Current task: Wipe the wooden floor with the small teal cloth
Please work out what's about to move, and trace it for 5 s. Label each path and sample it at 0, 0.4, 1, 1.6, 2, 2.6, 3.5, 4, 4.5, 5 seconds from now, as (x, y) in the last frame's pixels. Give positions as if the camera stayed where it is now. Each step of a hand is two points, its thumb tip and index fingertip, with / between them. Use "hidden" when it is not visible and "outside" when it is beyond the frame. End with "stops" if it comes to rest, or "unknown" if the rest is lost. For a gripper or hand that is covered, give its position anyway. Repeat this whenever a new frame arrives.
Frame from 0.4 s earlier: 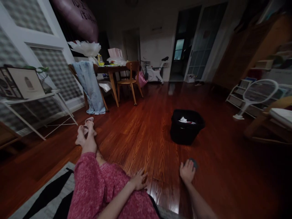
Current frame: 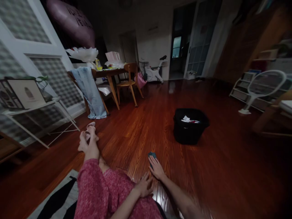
small teal cloth: (152, 157) (184, 154) (246, 185) (195, 169) (159, 174) (161, 181) (159, 163) (158, 160) (147, 160) (149, 161)
left hand: (153, 192)/(153, 177) (152, 191)/(152, 177) (154, 194)/(154, 180) (153, 192)/(154, 178) (152, 189)/(152, 177) (149, 186)/(150, 174) (161, 184)/(162, 171) (162, 170)/(159, 158) (155, 169)/(148, 158) (155, 172)/(153, 160)
right hand: (150, 166)/(148, 157) (179, 160)/(178, 153) (232, 183)/(241, 180) (185, 171)/(191, 165) (154, 184)/(154, 171) (155, 191)/(155, 178) (181, 174)/(178, 164) stops

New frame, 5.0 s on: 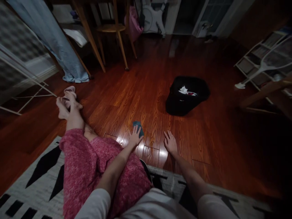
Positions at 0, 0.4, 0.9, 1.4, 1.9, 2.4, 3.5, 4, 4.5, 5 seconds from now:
small teal cloth: (138, 129) (145, 143) (132, 131) (145, 135) (149, 138) (129, 129) (135, 133) (141, 133) (150, 141) (127, 129)
left hand: (144, 137)/(142, 128) (148, 156)/(148, 142) (139, 139)/(136, 129) (147, 143)/(147, 134) (150, 149)/(150, 139) (135, 135)/(133, 127) (141, 142)/(139, 133) (142, 141)/(143, 134) (150, 153)/(152, 144) (133, 135)/(131, 128)

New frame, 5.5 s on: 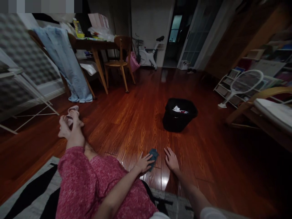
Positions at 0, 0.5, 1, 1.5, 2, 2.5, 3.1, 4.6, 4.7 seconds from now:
small teal cloth: (152, 158) (139, 149) (144, 151) (139, 145) (156, 159) (161, 151) (164, 166) (172, 170) (173, 174)
left hand: (152, 167)/(155, 160) (144, 159)/(142, 152) (145, 160)/(148, 152) (140, 155)/(140, 146) (139, 159)/(138, 152) (140, 163)/(139, 155) (140, 165)/(140, 156) stops
right hand: (167, 156)/(164, 148) (167, 156)/(164, 148) (167, 156)/(164, 148) (143, 155)/(140, 147) (157, 167)/(155, 157) (155, 156)/(157, 148) (158, 175)/(160, 165) (167, 177)/(167, 167) (168, 182)/(169, 171)

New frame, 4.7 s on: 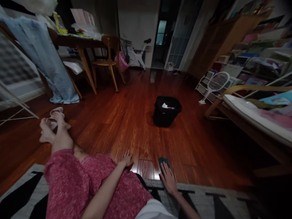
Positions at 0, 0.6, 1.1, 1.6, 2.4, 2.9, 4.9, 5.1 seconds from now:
small teal cloth: (164, 165) (159, 144) (165, 151) (162, 147) (148, 142) (140, 150) (136, 152) (142, 162)
right hand: (160, 173)/(160, 163) (154, 149)/(156, 144) (162, 158)/(162, 150) (157, 152)/(159, 146) (142, 147)/(145, 141) (137, 159)/(136, 150) (133, 162)/(132, 154) (140, 174)/(138, 164)

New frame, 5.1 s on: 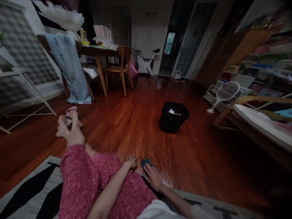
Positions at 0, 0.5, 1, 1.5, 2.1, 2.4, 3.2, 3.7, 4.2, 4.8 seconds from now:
small teal cloth: (146, 165) (145, 155) (156, 177) (152, 155) (151, 173) (147, 160) (145, 158) (156, 171) (162, 172) (159, 157)
right hand: (145, 177)/(143, 167) (141, 165)/(141, 156) (154, 200)/(153, 179) (149, 164)/(149, 153) (155, 188)/(149, 177) (144, 171)/(143, 159) (141, 167)/(140, 156) (155, 182)/(152, 169) (160, 183)/(156, 171) (155, 164)/(154, 155)

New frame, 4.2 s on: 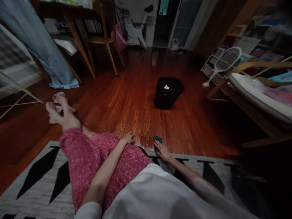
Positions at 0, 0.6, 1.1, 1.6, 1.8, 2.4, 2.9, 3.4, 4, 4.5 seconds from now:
small teal cloth: (158, 143) (155, 131) (156, 136) (153, 120) (153, 128) (158, 130) (163, 142) (164, 130) (159, 144) (150, 124)
right hand: (156, 151)/(152, 143) (152, 137)/(150, 130) (153, 143)/(151, 137) (148, 125)/(148, 121) (151, 135)/(149, 129) (155, 137)/(154, 130) (162, 149)/(159, 142) (161, 135)/(160, 129) (157, 152)/(153, 144) (147, 130)/(145, 125)

